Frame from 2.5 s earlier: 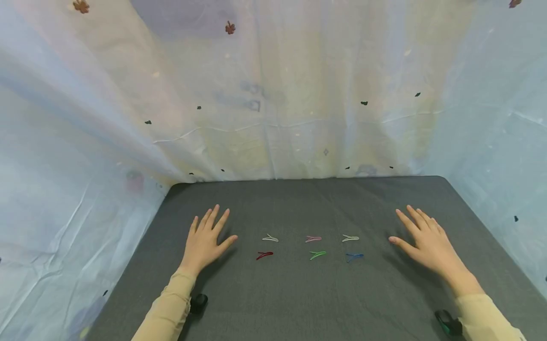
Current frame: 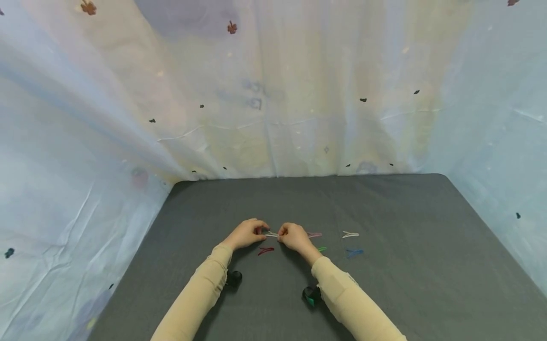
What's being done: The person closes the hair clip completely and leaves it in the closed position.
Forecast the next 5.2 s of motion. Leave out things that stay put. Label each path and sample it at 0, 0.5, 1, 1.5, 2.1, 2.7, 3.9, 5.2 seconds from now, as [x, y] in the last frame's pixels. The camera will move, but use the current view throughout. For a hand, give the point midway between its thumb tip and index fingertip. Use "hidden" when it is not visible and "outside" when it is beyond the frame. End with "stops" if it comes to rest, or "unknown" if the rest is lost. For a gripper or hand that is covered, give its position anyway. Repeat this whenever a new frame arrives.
left hand: [264, 235] [260, 233] [258, 229] [259, 229] [257, 230] [257, 233] [262, 228] [305, 236]
right hand: [275, 239] [270, 232] [267, 232] [267, 232] [268, 233] [266, 235] [271, 229] [316, 234]

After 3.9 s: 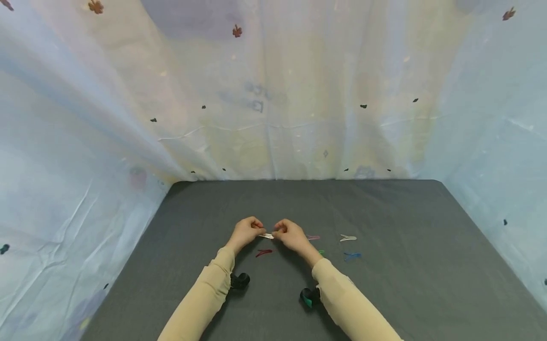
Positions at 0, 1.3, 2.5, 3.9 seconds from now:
left hand: [260, 230] [303, 238] stops
right hand: [270, 231] [315, 237] stops

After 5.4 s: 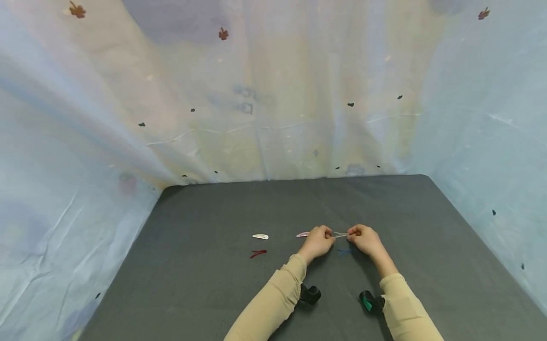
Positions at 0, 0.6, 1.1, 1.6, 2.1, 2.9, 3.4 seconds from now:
left hand: [330, 237] [332, 235] [331, 233] [332, 234] [333, 233] [332, 230] [324, 228]

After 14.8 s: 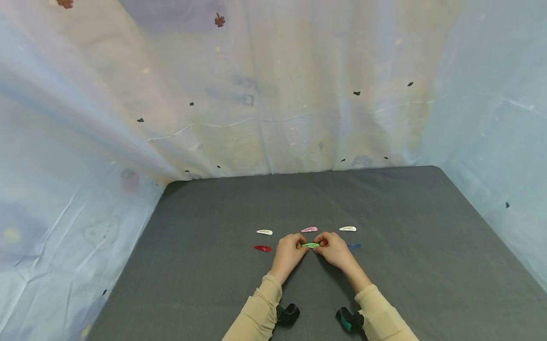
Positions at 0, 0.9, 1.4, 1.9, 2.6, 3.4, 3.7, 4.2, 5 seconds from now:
left hand: [304, 247] [326, 245] [344, 248] stops
right hand: [312, 248] [331, 234] [354, 238] [358, 246] [358, 244] [355, 245] stops

